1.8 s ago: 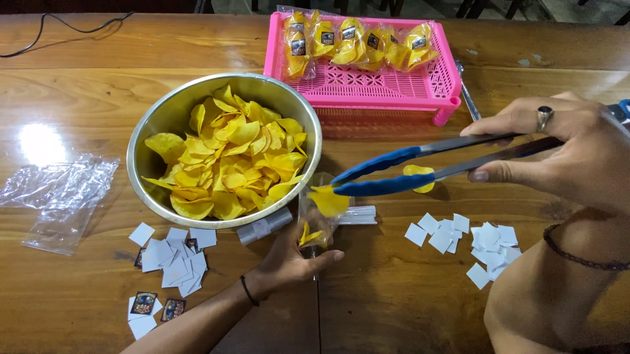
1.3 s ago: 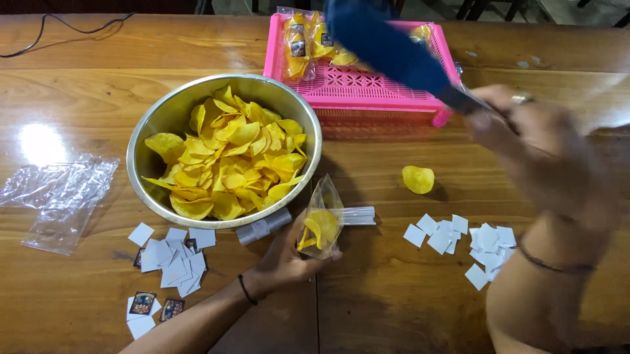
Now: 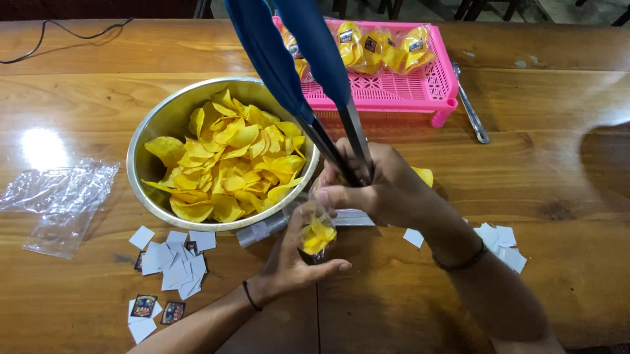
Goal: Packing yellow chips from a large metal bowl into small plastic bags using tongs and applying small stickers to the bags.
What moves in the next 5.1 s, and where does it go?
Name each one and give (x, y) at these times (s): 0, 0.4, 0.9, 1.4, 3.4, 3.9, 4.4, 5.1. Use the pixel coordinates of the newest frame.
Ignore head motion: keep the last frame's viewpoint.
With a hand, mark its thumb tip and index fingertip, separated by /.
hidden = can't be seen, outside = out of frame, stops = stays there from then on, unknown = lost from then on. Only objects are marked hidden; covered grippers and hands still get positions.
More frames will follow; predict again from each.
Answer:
blue-tipped metal tongs: (330, 123) (341, 120) (353, 136) (349, 146) (514, 165) (451, 157) (439, 151) (446, 148)
yellow chip: hidden hidden hidden hidden (355, 203) (315, 222) hidden hidden
left hand: (345, 266)/(325, 203) (339, 254)/(333, 226) (340, 264)/(338, 226) (340, 265)/(341, 231) (341, 248)/(321, 216) (340, 250)/(324, 215) (336, 249)/(322, 221) (326, 245)/(324, 215)
right hand: (317, 199)/(327, 188) (353, 159)/(344, 176) (329, 171)/(332, 110) (320, 145)/(321, 135) (547, 167)/(526, 154) (448, 156)/(406, 160) (457, 147)/(406, 145) (426, 138)/(392, 147)

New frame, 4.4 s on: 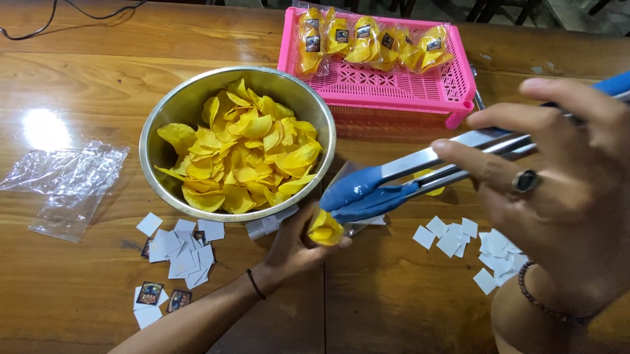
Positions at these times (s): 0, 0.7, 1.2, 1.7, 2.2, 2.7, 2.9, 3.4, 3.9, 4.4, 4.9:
blue-tipped metal tongs: (472, 152) (478, 150) (479, 150) (416, 134) (369, 121) (378, 120) (365, 139) (371, 139) (377, 130) (380, 145) (375, 148)
small clear bag of chips: (333, 216) (330, 216) (328, 219) (331, 224) (333, 229) (342, 236) (342, 236) (357, 224) (357, 227) (348, 238) (351, 242)
left hand: (349, 246)/(335, 218) (338, 242)/(337, 212) (334, 229)/(344, 213) (330, 233)/(344, 215) (323, 231)/(354, 216) (321, 230)/(353, 222) (321, 233)/(353, 220) (353, 246)/(362, 211) (352, 261)/(362, 215) (355, 277)/(361, 234) (356, 272)/(363, 239)
right hand: (491, 149)/(438, 145) (456, 139)/(422, 146) (500, 133)/(438, 141) unknown

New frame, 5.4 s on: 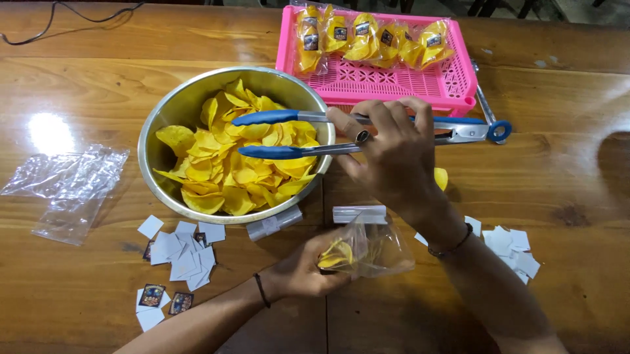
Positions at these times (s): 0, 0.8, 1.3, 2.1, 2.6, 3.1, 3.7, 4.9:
blue-tipped metal tongs: (369, 133) (406, 111) (502, 158) (368, 136) (360, 142) (376, 136) (376, 134) hidden
small clear bag of chips: (359, 250) (343, 226) (337, 215) (342, 225) (345, 226) (346, 226) (345, 226) (341, 213)
yellow chip: hidden (255, 127) (346, 184) hidden hidden hidden hidden hidden
left hand: (354, 275)/(366, 246) (351, 258)/(356, 227) (351, 249)/(348, 215) (352, 257)/(352, 222) (354, 255)/(355, 224) (354, 258)/(355, 222) (354, 256)/(354, 219) (351, 245)/(340, 201)
right hand: (332, 141)/(330, 108) (383, 138)/(392, 94) (508, 178)/(513, 133) (329, 159)/(349, 101) (308, 156)/(346, 140) (331, 149)/(338, 117) (328, 142)/(334, 122) unknown

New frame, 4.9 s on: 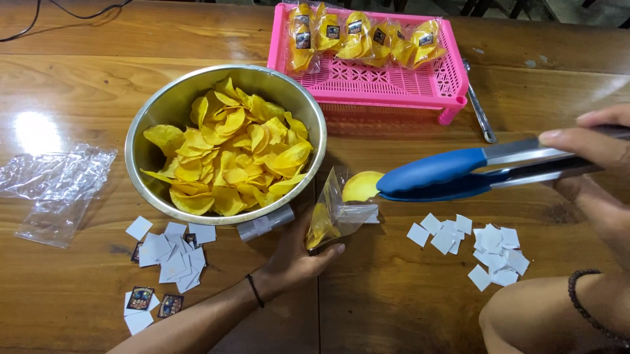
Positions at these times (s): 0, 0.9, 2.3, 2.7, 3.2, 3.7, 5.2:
blue-tipped metal tongs: hidden (416, 136) (373, 131) (389, 116) (423, 125) (422, 141) (431, 144)
large yellow chips: hidden hidden (266, 134) (285, 118) (324, 144) (333, 171) (357, 191)
left hand: (343, 247)/(332, 202) (343, 247)/(335, 212) (343, 250)/(338, 209) (339, 247)/(336, 213) (337, 249)/(336, 216) (338, 250)/(337, 217) (339, 263)/(347, 234)

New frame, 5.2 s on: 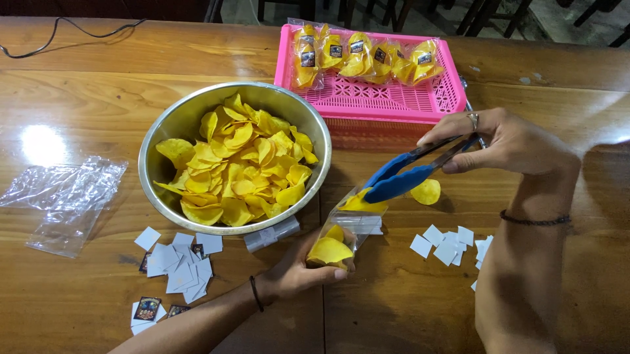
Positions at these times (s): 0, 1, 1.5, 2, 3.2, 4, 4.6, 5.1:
blue-tipped metal tongs: (433, 157) (363, 129) (337, 156) (337, 165) (344, 169) stops
small clear bag of chips: (340, 234) (315, 244) (334, 244) (335, 244) (332, 242) (359, 193) (358, 195) (384, 274)
large yellow chips: (362, 203) (320, 245) hidden hidden hidden hidden hidden hidden
left hand: (346, 273)/(353, 244) (341, 269)/(332, 231) (345, 274)/(345, 231) (345, 274)/(344, 229) (344, 270)/(347, 241) (353, 274)/(351, 225) (354, 270)/(356, 236) (345, 247)/(343, 251)
right hand: (446, 174)/(421, 148) (365, 162)/(362, 117) (345, 193)/(343, 126) (344, 209)/(342, 128) (388, 220)/(353, 156) (387, 157)/(392, 155) (393, 152)/(400, 157) (406, 250)/(396, 242)

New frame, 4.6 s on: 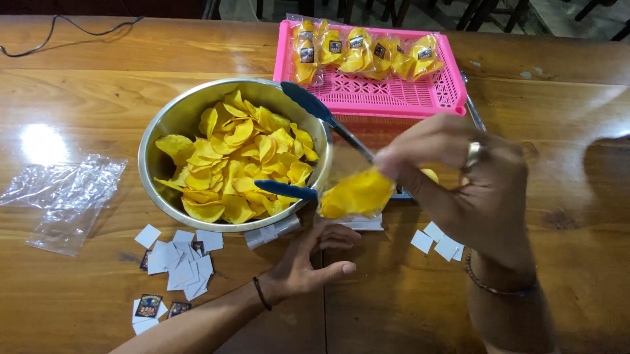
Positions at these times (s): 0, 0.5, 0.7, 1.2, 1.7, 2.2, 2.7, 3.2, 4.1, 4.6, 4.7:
small clear bag of chips: (356, 190) (382, 268) (377, 256) (368, 252) (350, 258) stops
small dark printed sticker: (179, 309) (179, 309) (179, 309) (179, 309) (187, 316) (180, 312) (184, 341) (234, 314) (363, 245) stops
left hand: (353, 266)/(356, 232) (345, 244)/(342, 247) (334, 254)/(328, 261) (185, 313)/(179, 305) (189, 327)/(176, 299) (184, 319)/(168, 303) outside/(176, 333) outside/(237, 333) (359, 260)/(357, 245) (355, 255)/(351, 255) (355, 255)/(351, 255)
right hand: (391, 146)/(398, 150) (405, 244)/(395, 236) (381, 231)/(379, 229) (391, 269)/(377, 238) (362, 300)/(343, 241) (355, 283)/(347, 247) (357, 281)/(348, 251) (364, 264)/(356, 236) (364, 254)/(362, 241) (371, 254)/(362, 252) (365, 259)/(360, 252)

